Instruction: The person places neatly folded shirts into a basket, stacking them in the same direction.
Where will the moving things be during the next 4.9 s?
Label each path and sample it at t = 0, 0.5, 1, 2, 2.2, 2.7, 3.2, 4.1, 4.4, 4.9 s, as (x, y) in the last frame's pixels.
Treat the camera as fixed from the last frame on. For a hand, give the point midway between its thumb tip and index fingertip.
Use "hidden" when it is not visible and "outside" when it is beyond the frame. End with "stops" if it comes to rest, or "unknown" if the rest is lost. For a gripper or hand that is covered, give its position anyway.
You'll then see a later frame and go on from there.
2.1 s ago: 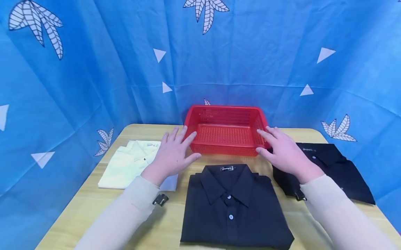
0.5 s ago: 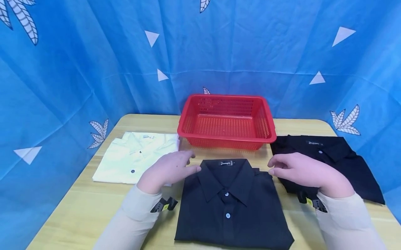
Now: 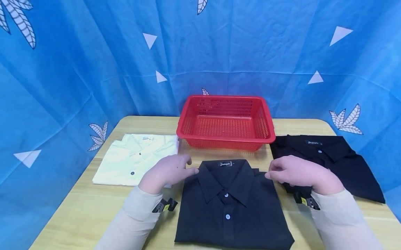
black folded shirt: (231, 205) (231, 205) (231, 205) (230, 207) (229, 203) (222, 189) (219, 173) (223, 123) (224, 118) (226, 112)
left hand: (191, 169) (190, 173) (188, 187) (200, 189) (201, 186) (193, 172) (182, 151) (181, 103) (185, 99) (189, 96)
right hand: (267, 179) (268, 182) (267, 191) (248, 194) (253, 189) (245, 173) (250, 160) (258, 102) (259, 96) (257, 89)

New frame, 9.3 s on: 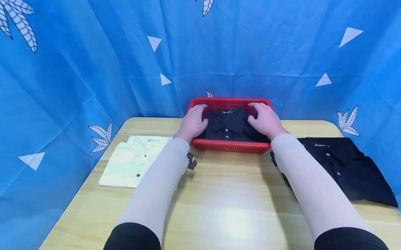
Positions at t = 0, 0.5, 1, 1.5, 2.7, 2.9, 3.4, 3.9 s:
left hand: (204, 112) (186, 113) (151, 127) (134, 137) (119, 162) (116, 158) stops
right hand: (247, 110) (242, 111) (214, 146) (203, 160) (191, 169) (188, 170) (185, 174) (181, 170)

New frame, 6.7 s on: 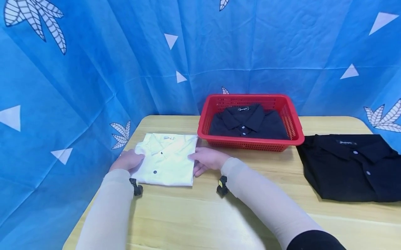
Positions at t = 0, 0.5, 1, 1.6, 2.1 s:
white folded shirt: (162, 160) (162, 160) (160, 159) (155, 154) hidden
left hand: (135, 153) (135, 153) (132, 155) (126, 150) unknown
right hand: (184, 158) (184, 159) (185, 158) (178, 150) unknown

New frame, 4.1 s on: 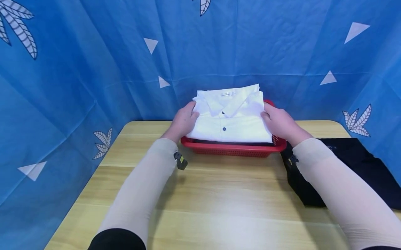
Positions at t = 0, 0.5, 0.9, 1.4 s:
right hand: (258, 108) (259, 117) (258, 117) unknown

